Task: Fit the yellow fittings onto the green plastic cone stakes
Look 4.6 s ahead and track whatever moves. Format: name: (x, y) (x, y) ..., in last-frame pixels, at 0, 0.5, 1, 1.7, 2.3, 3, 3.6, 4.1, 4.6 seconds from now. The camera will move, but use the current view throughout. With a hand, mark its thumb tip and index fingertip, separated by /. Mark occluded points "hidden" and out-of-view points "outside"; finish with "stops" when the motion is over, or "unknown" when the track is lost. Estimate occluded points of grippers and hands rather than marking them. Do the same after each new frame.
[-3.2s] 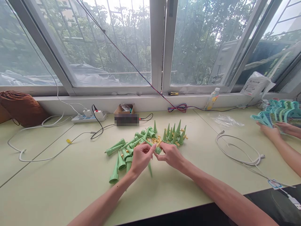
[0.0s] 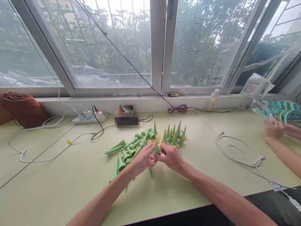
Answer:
right hand: (154, 153)/(162, 155) (154, 154)/(163, 156) (154, 153)/(164, 156) (155, 156)/(162, 157) (154, 161)/(164, 156) (156, 156)/(163, 157) (155, 165)/(163, 158) (156, 157)/(162, 158) (157, 156)/(160, 157)

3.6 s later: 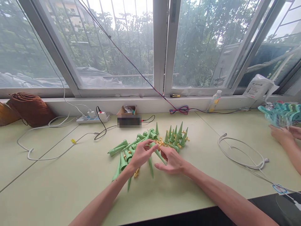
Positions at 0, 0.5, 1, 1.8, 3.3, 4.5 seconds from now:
green plastic cone stake: (159, 154) (157, 151) (155, 149) (156, 152) (154, 154) (158, 155)
left hand: (159, 145)/(157, 145) (159, 146)/(158, 145) (160, 148)/(159, 147) (156, 141)/(154, 140) (156, 142)/(158, 147) (161, 151)/(162, 146)
right hand: (157, 165)/(164, 159) (158, 157)/(164, 159) (159, 156)/(162, 158) (158, 150)/(159, 154) (160, 150)/(159, 150) (162, 146)/(166, 154)

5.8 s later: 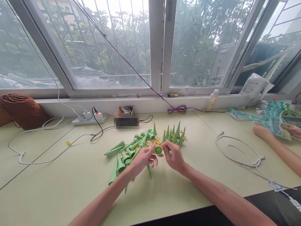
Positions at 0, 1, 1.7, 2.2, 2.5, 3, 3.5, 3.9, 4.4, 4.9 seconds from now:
green plastic cone stake: (159, 151) (158, 146) (152, 143) (154, 145) (155, 145) (154, 144) (156, 146) (157, 149) (154, 146) (157, 151)
left hand: (157, 145)/(160, 158) (161, 153)/(159, 149) (156, 148)/(153, 149) (156, 149)/(155, 151) (157, 149)/(156, 149) (157, 148)/(157, 147) (158, 150)/(158, 153) (159, 152)/(160, 154) (156, 147)/(157, 147) (156, 151)/(158, 147)
right hand: (163, 145)/(165, 153) (162, 144)/(165, 151) (159, 147)/(164, 154) (158, 150)/(154, 141) (158, 150)/(154, 141) (158, 150)/(153, 142) (159, 150)/(153, 146) (160, 147)/(158, 147) (163, 144)/(163, 142) (162, 145)/(160, 143)

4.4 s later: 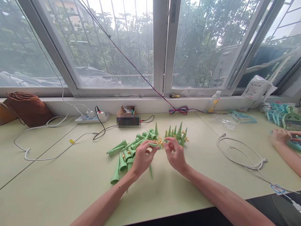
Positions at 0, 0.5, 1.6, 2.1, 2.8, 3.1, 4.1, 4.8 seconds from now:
green plastic cone stake: (156, 146) (158, 151) (161, 157) stops
left hand: (158, 147)/(159, 147) (157, 151)/(160, 147) (160, 154)/(159, 157) (156, 148)/(154, 155) (156, 147)/(152, 156) (156, 148)/(152, 157) (157, 149)/(152, 157) (153, 144)/(153, 146)
right hand: (165, 144)/(164, 142) (163, 145)/(162, 143) (160, 147)/(159, 150) (161, 146)/(160, 152) (160, 147)/(160, 153) (160, 148)/(159, 154) (159, 149)/(160, 156) (160, 148)/(163, 155)

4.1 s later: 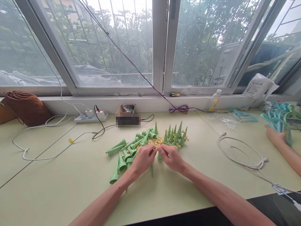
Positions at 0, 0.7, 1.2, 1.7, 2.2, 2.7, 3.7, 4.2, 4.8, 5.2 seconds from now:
green plastic cone stake: (160, 157) (160, 155) (160, 155) (159, 156) (159, 156) (159, 156) (160, 155) (161, 152) (160, 151) (159, 142)
left hand: (156, 148)/(152, 157) (152, 143)/(153, 145) (153, 144)/(153, 145) (153, 145)/(154, 144) (155, 147)/(156, 149) (157, 147)/(156, 150) (158, 147)/(156, 154) (158, 148)/(157, 155) (161, 154)/(161, 154) (159, 146)/(160, 146)
right hand: (159, 148)/(160, 156) (160, 147)/(163, 154) (161, 146)/(161, 152) (160, 147)/(160, 153) (160, 147)/(159, 153) (160, 147)/(158, 153) (161, 146)/(160, 152) (166, 144)/(165, 149) (168, 143)/(165, 148) (165, 142)/(162, 142)

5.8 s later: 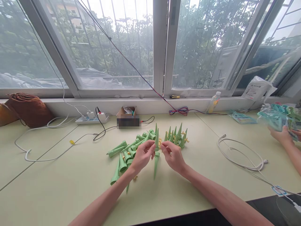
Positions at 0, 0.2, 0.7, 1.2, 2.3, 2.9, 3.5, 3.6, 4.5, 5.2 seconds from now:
green plastic cone stake: (157, 143) (157, 145) (159, 142) (159, 142) (164, 146) (165, 149) (170, 147) (170, 147) (169, 151) (167, 151)
small yellow fitting: (160, 145) (160, 146) (160, 147) (160, 147) hidden hidden hidden hidden (169, 156) (167, 156)
green plastic cone stake: (156, 166) (156, 166) (156, 166) (156, 166) (156, 166) (156, 164) (156, 158) stops
left hand: (157, 145)/(158, 145) (157, 145)/(159, 145) (160, 147)/(163, 146) (159, 146)/(161, 145) (161, 151)/(163, 152) (161, 159)/(162, 156) (159, 158)/(161, 156) (159, 158)/(161, 156) (158, 156)/(161, 155) (158, 154)/(161, 155)
right hand: (162, 146)/(160, 148) (161, 147)/(160, 150) (158, 151)/(161, 154) (159, 150)/(161, 153) (162, 147)/(168, 153) (167, 144)/(173, 152) (172, 143)/(179, 151) (172, 143)/(179, 150) (172, 141)/(172, 145) (168, 142)/(169, 148)

